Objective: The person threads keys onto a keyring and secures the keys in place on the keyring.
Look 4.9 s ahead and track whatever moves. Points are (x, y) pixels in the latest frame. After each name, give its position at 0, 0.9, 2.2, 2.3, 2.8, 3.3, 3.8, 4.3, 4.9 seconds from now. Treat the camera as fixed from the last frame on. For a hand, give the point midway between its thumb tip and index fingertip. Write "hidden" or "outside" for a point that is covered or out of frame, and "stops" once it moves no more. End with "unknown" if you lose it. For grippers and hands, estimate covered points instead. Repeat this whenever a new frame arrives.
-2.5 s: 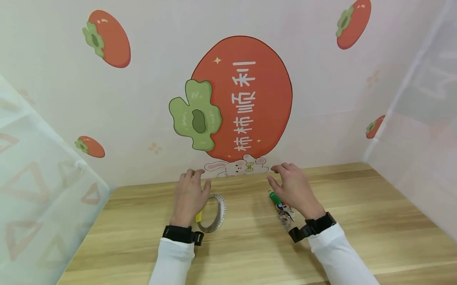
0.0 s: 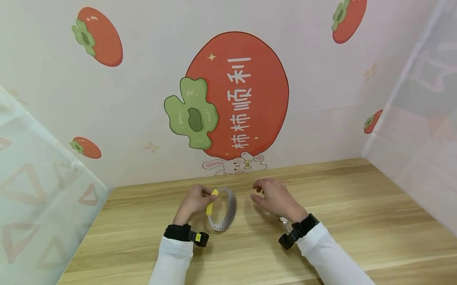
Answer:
perforated metal keyring with yellow grip: (221, 209) (233, 188) (246, 200) (246, 201) (240, 196) (238, 198) (236, 199) stops
left hand: (210, 198) (219, 182) (245, 202) (246, 203) (238, 198) (241, 199) (237, 200) (235, 199) (233, 199)

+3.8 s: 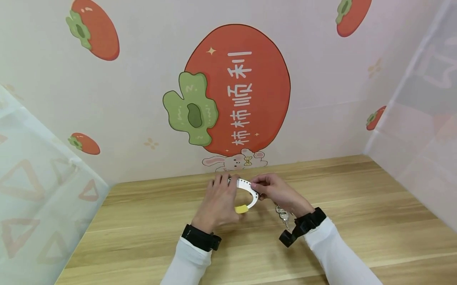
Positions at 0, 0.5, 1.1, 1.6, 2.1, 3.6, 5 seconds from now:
right hand: (247, 188) (244, 188) (245, 188) (245, 188) (244, 188) (265, 186) (265, 188)

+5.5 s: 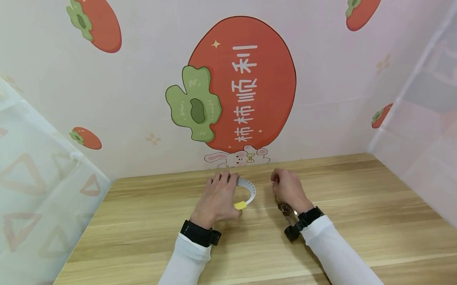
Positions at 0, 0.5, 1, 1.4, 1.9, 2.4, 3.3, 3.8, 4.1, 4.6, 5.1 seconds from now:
key with green tag: hidden hidden (284, 183) (284, 186) (287, 182) (287, 174) (281, 173) hidden hidden hidden hidden
right hand: (271, 183) (273, 179) (274, 175) (276, 175) (277, 171) (278, 165) (276, 172) (267, 181) (264, 184) (263, 185) (262, 190)

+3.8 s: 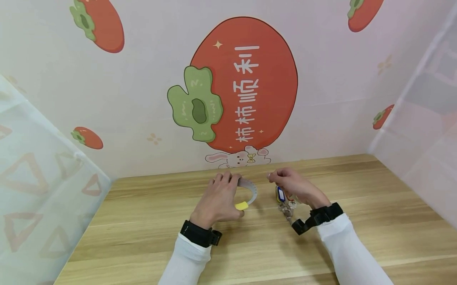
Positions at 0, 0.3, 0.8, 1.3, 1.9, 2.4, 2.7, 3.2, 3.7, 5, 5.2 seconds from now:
key with green tag: hidden hidden hidden hidden hidden hidden hidden (269, 180) (273, 170) (273, 178) (274, 178)
right hand: (268, 182) (265, 184) (264, 186) (263, 191) (260, 190) (260, 189) (260, 188) (258, 183) (261, 172) (262, 169) (263, 168)

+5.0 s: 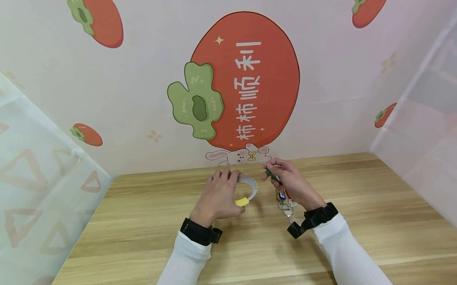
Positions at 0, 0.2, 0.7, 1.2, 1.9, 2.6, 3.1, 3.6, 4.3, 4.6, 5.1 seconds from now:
perforated metal keyring with yellow grip: (236, 191) (236, 191) (237, 191) (237, 191) (236, 190) (235, 189) (235, 189) (234, 189) (232, 187) (230, 182) (229, 181)
key with green tag: (273, 176) (274, 176) (275, 177) (275, 177) (273, 178) (273, 178) (273, 183) (273, 183) (270, 185) stops
left hand: (238, 192) (238, 192) (239, 192) (239, 192) (238, 192) (237, 190) (237, 190) (237, 190) (234, 187) (231, 183) (231, 182)
right hand: (262, 167) (263, 166) (264, 167) (263, 168) (261, 169) (259, 169) (258, 172) stops

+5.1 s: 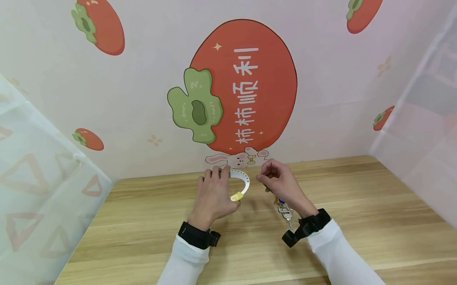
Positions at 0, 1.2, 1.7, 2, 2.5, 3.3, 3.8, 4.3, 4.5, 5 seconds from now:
key with green tag: (268, 188) (269, 190) (269, 187) (271, 188) (273, 192) (271, 195) (271, 197) stops
right hand: (256, 176) (255, 179) (255, 177) (256, 175) (255, 175) (254, 178) (253, 180) (252, 182) stops

